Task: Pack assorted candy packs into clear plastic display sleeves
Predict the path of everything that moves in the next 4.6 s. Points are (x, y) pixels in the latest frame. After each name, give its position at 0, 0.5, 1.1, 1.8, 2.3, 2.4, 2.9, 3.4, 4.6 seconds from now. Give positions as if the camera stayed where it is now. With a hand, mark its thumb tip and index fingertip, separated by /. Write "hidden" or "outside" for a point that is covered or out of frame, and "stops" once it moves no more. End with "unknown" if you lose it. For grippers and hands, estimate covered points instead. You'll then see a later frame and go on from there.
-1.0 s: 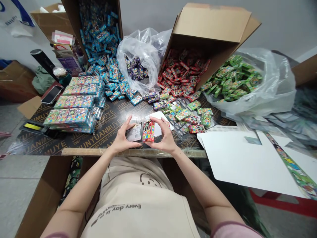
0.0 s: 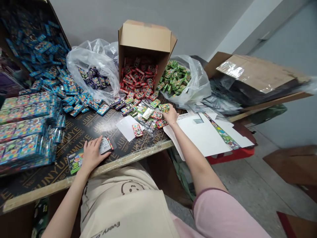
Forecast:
clear display sleeve with printed card: (91, 155) (87, 156) (90, 152) (92, 141) (105, 144) (104, 144) (105, 145) (107, 146) (112, 149)
green candy pack: (164, 108) (111, 147) (114, 138) (98, 132) hidden hidden hidden hidden hidden
left hand: (109, 151)/(104, 136) (109, 142)/(113, 148) (104, 155)/(96, 139) (100, 151)/(85, 131) (92, 137)/(100, 137) (89, 135)/(100, 137) (91, 132)/(98, 135) (99, 135)/(98, 135) (111, 140)/(112, 141)
right hand: (162, 112)/(167, 104) (115, 158)/(112, 134) (117, 147)/(116, 129) (110, 140)/(116, 120) (105, 124)/(111, 120) (106, 125)/(111, 121) (111, 125)/(115, 118) (114, 130)/(111, 129) (132, 116)/(130, 114)

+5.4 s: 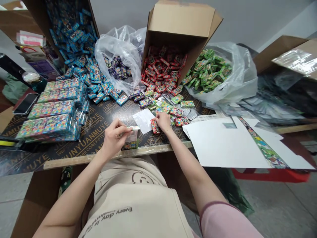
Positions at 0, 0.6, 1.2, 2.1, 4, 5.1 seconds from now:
clear display sleeve with printed card: (131, 138) (131, 137) (131, 138) (126, 138) (113, 139) (108, 136)
white sticker sheet: (144, 120) (144, 120) (139, 118) (132, 119) (154, 109) (123, 150)
left hand: (131, 130)/(133, 130) (130, 130)/(132, 130) (130, 131)/(132, 131) (123, 129)/(123, 132) (95, 134)/(95, 134) (107, 141)/(112, 136)
right hand: (154, 118)/(156, 120) (155, 116)/(154, 117) (150, 116)/(151, 118) (123, 125)/(120, 112) (160, 112)/(162, 115) (135, 136)/(135, 139)

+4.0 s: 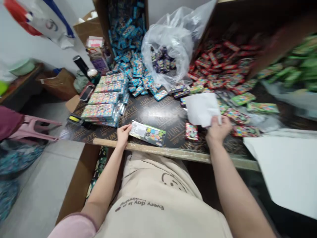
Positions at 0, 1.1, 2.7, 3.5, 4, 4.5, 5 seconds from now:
clear display sleeve with printed card: (148, 134) (144, 130) (144, 130) (148, 128) stops
white sticker sheet: (203, 109) (160, 147) (170, 149) (169, 127) (169, 119) stops
filled candy display sleeve: (98, 112) (98, 112) (98, 112) (98, 112) (98, 112) (96, 114) (79, 106)
left hand: (133, 126)/(132, 125) (146, 134)/(149, 130) (161, 150)/(170, 150) (153, 136)/(152, 122) (115, 123)/(107, 106) (102, 117)/(103, 112) (59, 92)/(66, 95)
right hand: (213, 113)/(214, 118) (176, 136)/(175, 140) (174, 150)/(175, 135) unknown

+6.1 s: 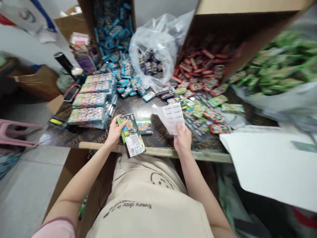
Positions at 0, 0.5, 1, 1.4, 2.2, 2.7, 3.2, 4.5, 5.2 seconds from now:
white sticker sheet: (170, 118) (169, 126) (161, 149) (152, 155) (153, 153) (153, 144) (150, 141) (161, 152) (161, 152)
filled candy display sleeve: (131, 135) (135, 131) (135, 131) (135, 131) (135, 131) (135, 131) (135, 133) (137, 144) (138, 143)
left hand: (127, 120)/(121, 115) (149, 128)/(145, 118) (158, 144)/(160, 137) (152, 140)/(152, 147) (151, 135)/(150, 143) (151, 130)/(150, 137) (139, 117)/(139, 120) (137, 133)/(136, 128) (139, 137)/(135, 128)
right hand: (178, 122)/(174, 121) (181, 128)/(177, 127) (159, 137)/(158, 132) (151, 142)/(152, 144) (152, 136)/(153, 139) (154, 133)/(154, 134) (156, 122)/(158, 124) (138, 129)/(141, 129) (138, 127)/(139, 124)

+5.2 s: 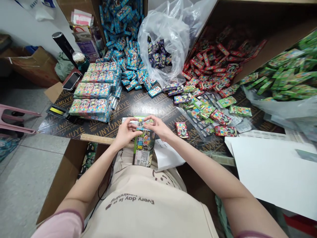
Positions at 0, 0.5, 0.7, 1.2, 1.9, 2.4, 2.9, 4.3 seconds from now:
white sticker sheet: (167, 155) (167, 155) (167, 155) (167, 151) (166, 146) (182, 132) (168, 146) (170, 150)
filled candy display sleeve: (144, 142) (82, 110) (88, 105) (82, 104) stops
red candy pack: (182, 130) (182, 130) (182, 130) (182, 130) (182, 130) (182, 130) (182, 130) (188, 129)
left hand: (144, 134)/(140, 124) (87, 121)/(89, 113) (93, 115)/(95, 108) (179, 187)/(168, 180) (154, 139)/(153, 137) (162, 146)/(156, 131) (160, 140)/(152, 146) (165, 131)/(159, 137)
right hand: (144, 124)/(145, 121) (163, 154)/(159, 139) (159, 152)/(160, 144) (173, 146)/(169, 139) (175, 156)/(177, 131) (182, 151)/(190, 132) (184, 162)/(198, 139) (188, 134)/(199, 120)

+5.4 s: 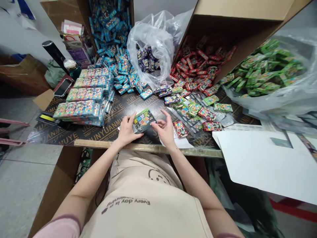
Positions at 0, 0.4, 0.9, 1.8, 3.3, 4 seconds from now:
clear display sleeve with printed card: (143, 121) (136, 129) (134, 132) (136, 123) (130, 99) (129, 91)
blue candy pack: (146, 94) (146, 94) (146, 94) (146, 94) (161, 102) (168, 110)
left hand: (143, 133)/(135, 111) (138, 121)/(139, 119) (137, 121)/(138, 119) (140, 122)/(135, 115) (167, 94)/(162, 91) (137, 95)/(132, 88)
right hand: (152, 122)/(161, 109) (149, 118)/(154, 103) (135, 115)/(139, 118) (142, 109)/(149, 105) (150, 139)/(152, 139) (150, 139)/(151, 139)

